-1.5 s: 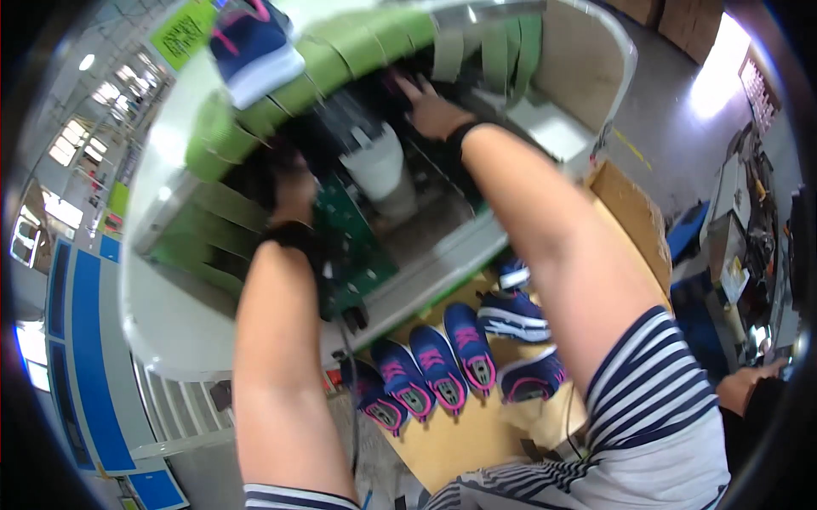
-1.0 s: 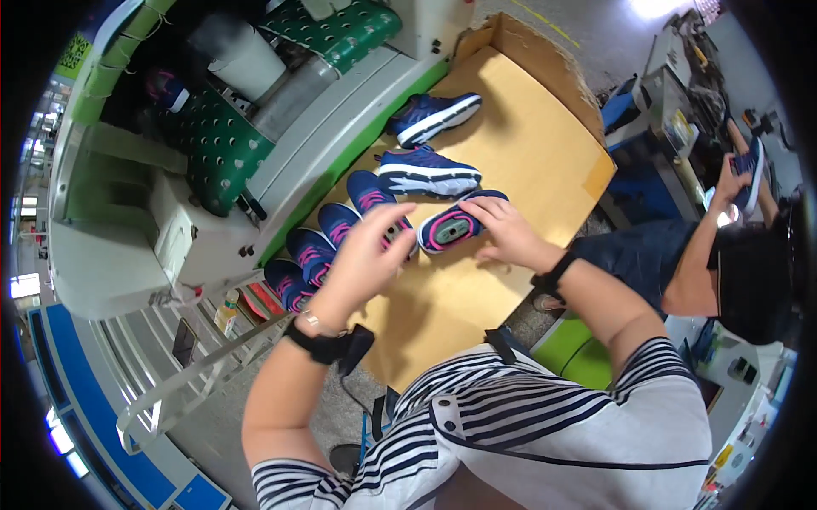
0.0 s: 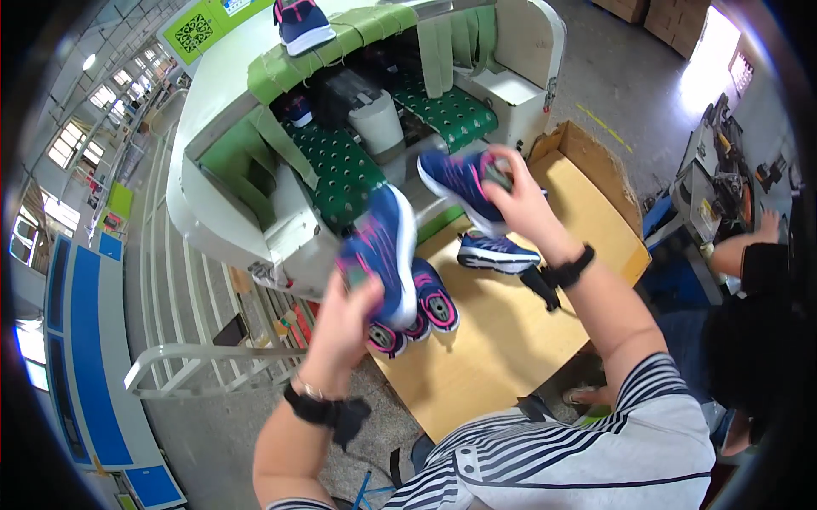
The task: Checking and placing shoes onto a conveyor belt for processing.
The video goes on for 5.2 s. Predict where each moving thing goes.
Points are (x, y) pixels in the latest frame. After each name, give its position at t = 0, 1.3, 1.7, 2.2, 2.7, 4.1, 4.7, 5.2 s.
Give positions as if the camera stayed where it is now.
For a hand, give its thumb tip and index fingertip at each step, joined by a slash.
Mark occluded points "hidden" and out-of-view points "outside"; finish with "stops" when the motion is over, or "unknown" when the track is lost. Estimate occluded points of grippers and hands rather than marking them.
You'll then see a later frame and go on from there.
navy sneaker with pink laces: (434, 296) (434, 296) (425, 288) (413, 94) (404, 99) (404, 99) (404, 99) hidden
navy sneaker with pink laces: (462, 185) (392, 72) (392, 72) (392, 72) hidden hidden hidden hidden
navy sneaker with pink laces: (383, 255) (302, 119) (302, 119) (302, 119) hidden hidden hidden hidden
navy sneaker with pink laces: (498, 252) (443, 365) (357, 268) (326, 161) (314, 136) (314, 136) (314, 136) hidden
navy sneaker with pink laces: (503, 210) (503, 210) (503, 210) (503, 210) (500, 209) (456, 337) (347, 183) (329, 130)
navy sneaker with pink laces: hidden (563, 179) (563, 179) (563, 179) (549, 182) (500, 328) (436, 98) (412, 84)
navy sneaker with pink laces: hidden hidden hidden hidden hidden (594, 281) (594, 281) (480, 235)
left hand: (379, 281)/(372, 254) (412, 373)/(408, 337) (369, 291)/(328, 240) (343, 160)/(309, 150) (475, 217)/(455, 218) (452, 338)/(440, 312) (336, 152)/(320, 142) (391, 315)/(376, 294)
right hand: (488, 189)/(492, 152) (468, 361)/(447, 327) (433, 309)/(441, 274) (420, 111)/(423, 89) (562, 178)/(566, 175) (501, 361)/(518, 322) (437, 124)/(452, 80) (471, 257)/(470, 246)

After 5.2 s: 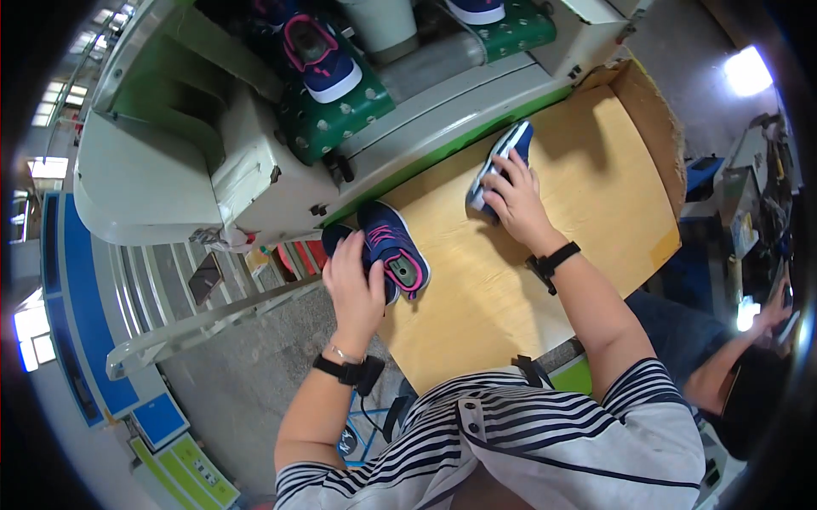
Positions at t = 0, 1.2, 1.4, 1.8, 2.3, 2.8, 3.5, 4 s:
navy sneaker with pink laces: (500, 168) (420, 233) (436, 233) (428, 231) (428, 231) (442, 242) outside outside
navy sneaker with pink laces: hidden hidden (695, 236) (557, 203) (589, 231) (489, 135) (314, 30) (314, 30)
left hand: (381, 264)/(364, 237) (385, 255)/(362, 228) (405, 259)/(393, 228) (400, 265)/(389, 234) (566, 254)/(582, 199) (473, 147)/(410, 107) (438, 248)/(429, 205) (398, 254)/(387, 225)
right hand: (487, 195)/(487, 181) (411, 270)/(425, 231) (401, 309)/(390, 282) (510, 206)/(528, 174) (561, 290)/(578, 271) (439, 263)/(453, 226) outside (490, 312)/(505, 284)

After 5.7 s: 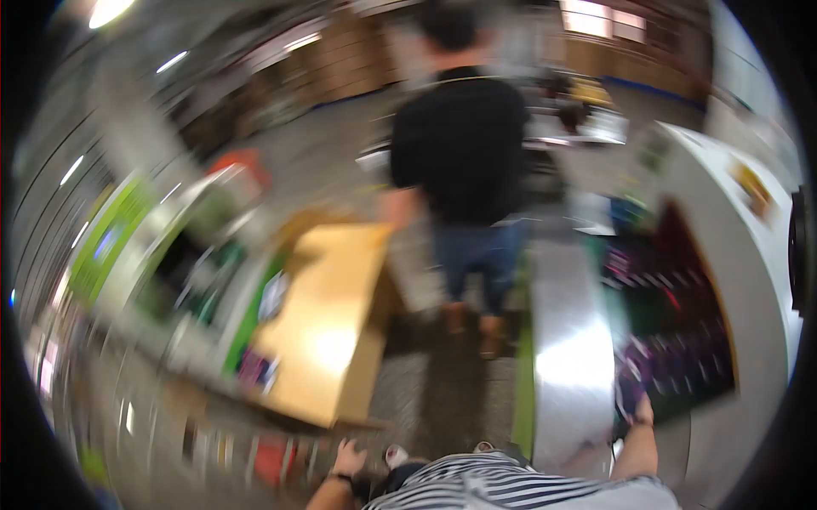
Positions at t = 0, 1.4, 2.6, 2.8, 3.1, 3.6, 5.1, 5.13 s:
navy sneaker with pink laces: (632, 380) (386, 415) (380, 404) (363, 415) (378, 421) (380, 423) (314, 392) (314, 391)
left hand: (374, 447)/(363, 435) (369, 403)/(379, 404) (362, 397)/(370, 388) (344, 410)/(349, 394) (361, 410)/(362, 402) (369, 411)/(380, 408) (311, 408)/(302, 401) (311, 409)/(298, 399)
right hand: (650, 398)/(647, 396) (394, 430)/(402, 411) (411, 418)/(384, 396) (401, 426)/(370, 408) (390, 431)/(396, 414) (375, 428)/(390, 418) (329, 396)/(318, 364) (327, 394)/(317, 361)

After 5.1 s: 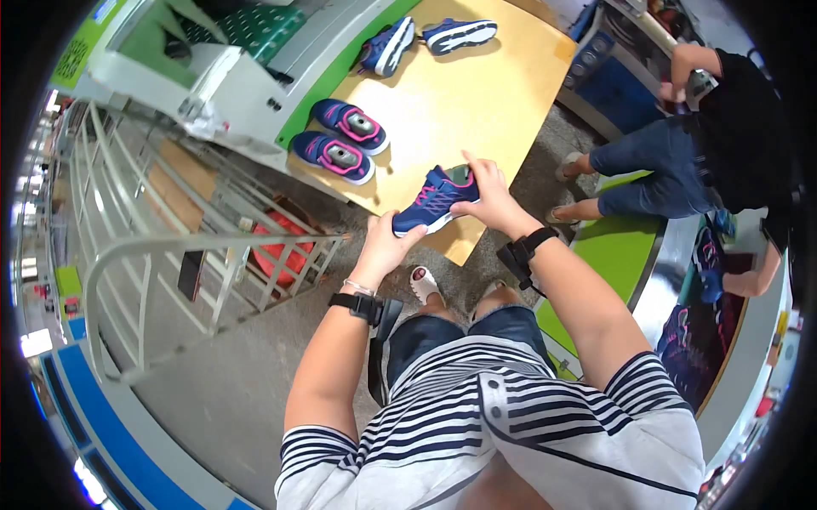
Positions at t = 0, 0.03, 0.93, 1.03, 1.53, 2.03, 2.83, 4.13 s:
navy sneaker with pink laces: (437, 200) (438, 199) (444, 195) (439, 197) (441, 173) (458, 193) (447, 192) (441, 96)
left hand: (429, 226)/(403, 206) (427, 227)/(399, 202) (443, 217)/(416, 195) (440, 227)/(415, 199) (430, 199)/(403, 161) (452, 185)/(436, 185) (404, 189)/(410, 189) (497, 77)/(482, 69)
right hand: (459, 215)/(461, 162) (456, 210)/(461, 157) (461, 206)/(456, 184) (455, 205)/(446, 183) (466, 141)/(438, 140) (460, 186)/(457, 178) (460, 181)/(450, 172) (516, 100)/(547, 92)

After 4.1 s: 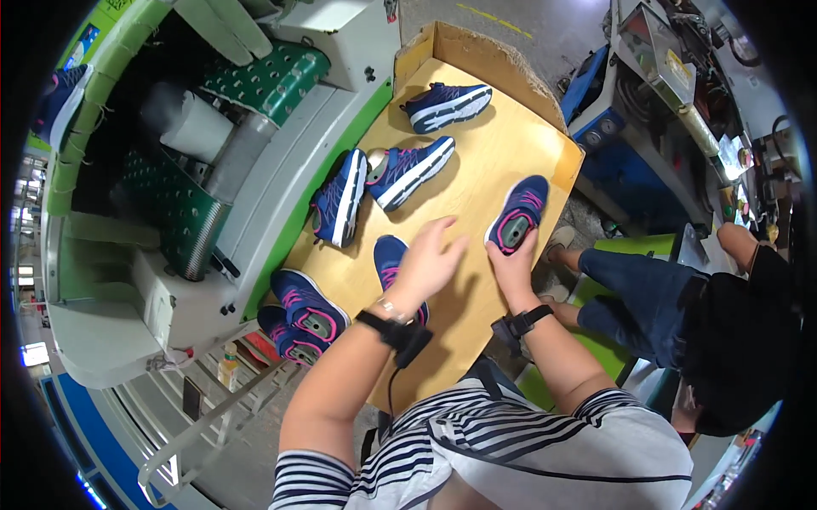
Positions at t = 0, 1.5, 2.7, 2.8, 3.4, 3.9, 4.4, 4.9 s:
navy sneaker with pink laces: (340, 198) (340, 198) (340, 198) (340, 198) (340, 198) (340, 198) (364, 201) (372, 259)
navy sneaker with pink laces: (411, 172) (411, 172) (411, 172) (411, 172) (411, 172) (411, 172) (440, 211) (446, 299)
navy sneaker with pink laces: (447, 106) (447, 106) (390, 270) (393, 271) (341, 267) (208, 210) (130, 171) (130, 171)
navy sneaker with pink laces: (517, 217) (193, 62) (193, 62) (193, 62) (193, 62) hidden hidden hidden
navy sneaker with pink laces: hidden hidden (459, 320) (461, 315) (406, 232) (190, 76) stops
left hand: (464, 242)/(449, 218) (163, 119)/(127, 127) (409, 280)/(377, 243) (421, 287)/(391, 251) (337, 292)/(317, 252) (157, 145)/(119, 156) (377, 228)/(338, 202) (393, 292)/(380, 275)
right hand: (490, 243)/(529, 224) (399, 44)/(395, 42) (459, 324)/(474, 292) (449, 341)/(477, 294) (444, 249)/(459, 204) (251, 76)/(249, 34) (442, 252)/(446, 192) (455, 330)/(471, 260)

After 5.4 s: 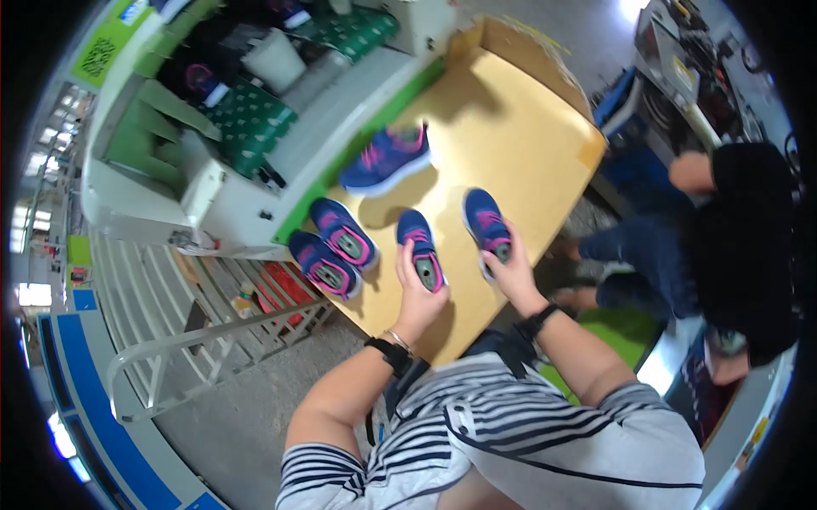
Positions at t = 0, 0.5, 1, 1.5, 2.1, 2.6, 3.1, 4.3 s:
navy sneaker with pink laces: (343, 233) (343, 233) (343, 233) (343, 233) (429, 194) (339, 26) (329, 19) (329, 19)
navy sneaker with pink laces: (420, 252) (242, 103) (215, 95) (215, 95) (215, 95) (215, 95) (215, 95) hidden
navy sneaker with pink laces: (488, 229) (350, 15) hidden hidden (299, 8) (299, 8) (299, 8) hidden
navy sneaker with pink laces: (387, 159) (387, 159) (378, 186) (404, 276) (388, 341) (241, 101) (215, 97) (215, 97)
navy sneaker with pink laces: hidden hidden hidden hidden hidden hidden (676, 184) (405, 148)
left hand: (443, 284)/(408, 242) (267, 105)/(212, 96) (322, 230)/(300, 201) (442, 309)/(403, 268) (387, 355)/(386, 306) (259, 99)/(216, 104) (330, 165)/(280, 128) (337, 310)/(328, 297)
right hand: (484, 255)/(506, 220) (348, 21)/outside (423, 197)/(406, 170) (451, 308)/(451, 296) (427, 189)/(430, 160) (348, 23)/outside (391, 266)/(375, 232) (414, 182)/(440, 139)

